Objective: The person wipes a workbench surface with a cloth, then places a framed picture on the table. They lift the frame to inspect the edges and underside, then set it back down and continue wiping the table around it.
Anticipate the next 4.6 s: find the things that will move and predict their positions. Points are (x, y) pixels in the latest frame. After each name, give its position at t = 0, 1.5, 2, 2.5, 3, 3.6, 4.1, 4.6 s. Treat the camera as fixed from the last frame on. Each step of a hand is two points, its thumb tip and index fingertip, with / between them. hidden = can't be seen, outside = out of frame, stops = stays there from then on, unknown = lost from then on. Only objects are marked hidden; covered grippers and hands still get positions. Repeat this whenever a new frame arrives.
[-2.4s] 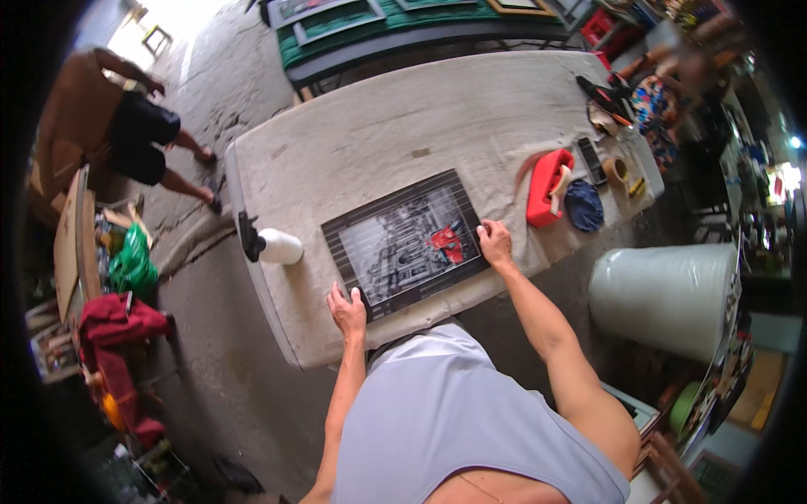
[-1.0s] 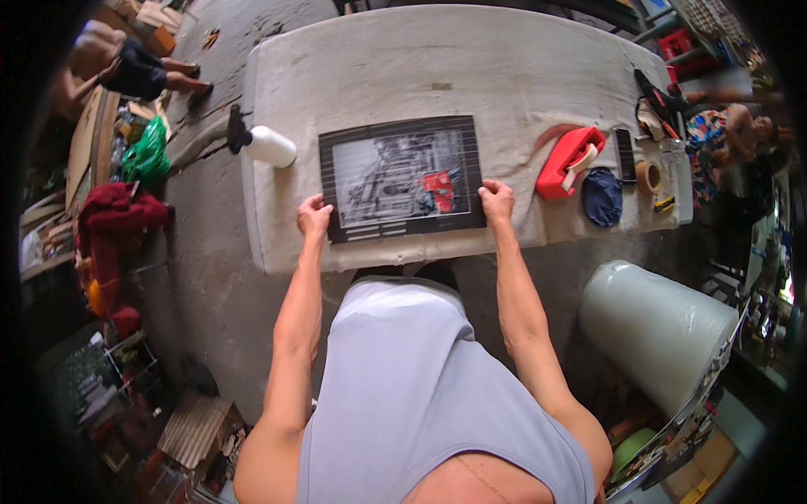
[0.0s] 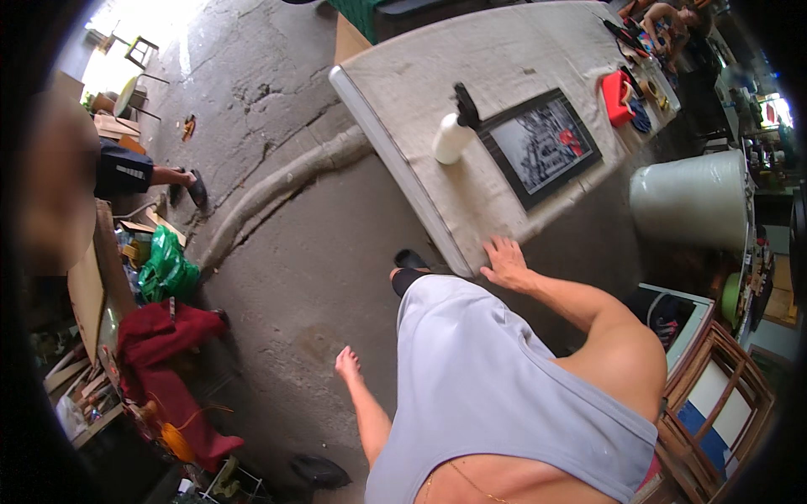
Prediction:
large empty black picture frame: hidden outside outside outside (158, 70) (441, 281) (550, 160) (529, 156)
left hand: (347, 346)/(348, 347) outside outside outside (212, 213)/(218, 217) (339, 406)/(344, 407) (502, 179)/(486, 174) (479, 174)/(458, 172)
right hand: (482, 272)/(487, 246) (391, 51)/(414, 50) (388, 49)/(411, 52) (399, 2)/(402, 8) (276, 110)/(278, 101) (547, 245)/(556, 202) (609, 145)/(609, 135) (582, 133)/(581, 123)

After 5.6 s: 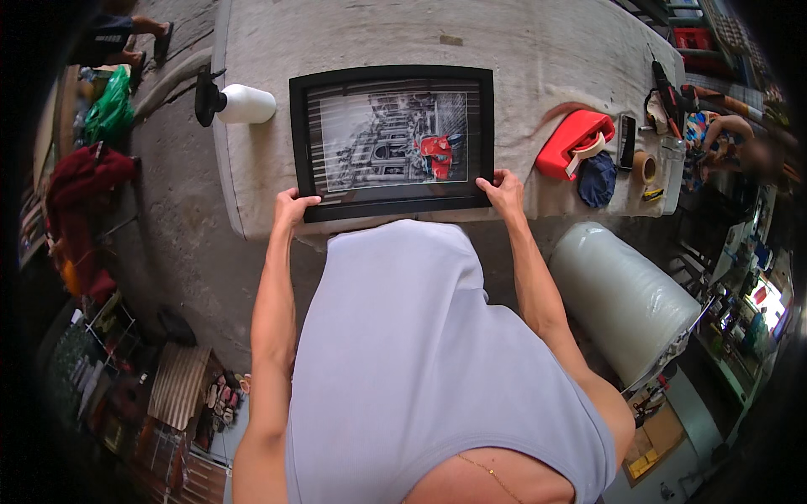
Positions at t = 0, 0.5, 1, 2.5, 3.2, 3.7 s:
large empty black picture frame: (393, 141) (395, 142) (397, 143) (409, 71) stops
left hand: (317, 200)/(311, 194) (317, 197)/(313, 195) (314, 203)/(305, 200) (338, 199)/(311, 179) (340, 195)/(312, 176) (336, 193)/(303, 183)
right hand: (479, 180)/(495, 174) (482, 181)/(494, 176) (487, 180)/(498, 174) (404, 247)/(407, 210) (482, 180)/(505, 158) (475, 169)/(496, 156)

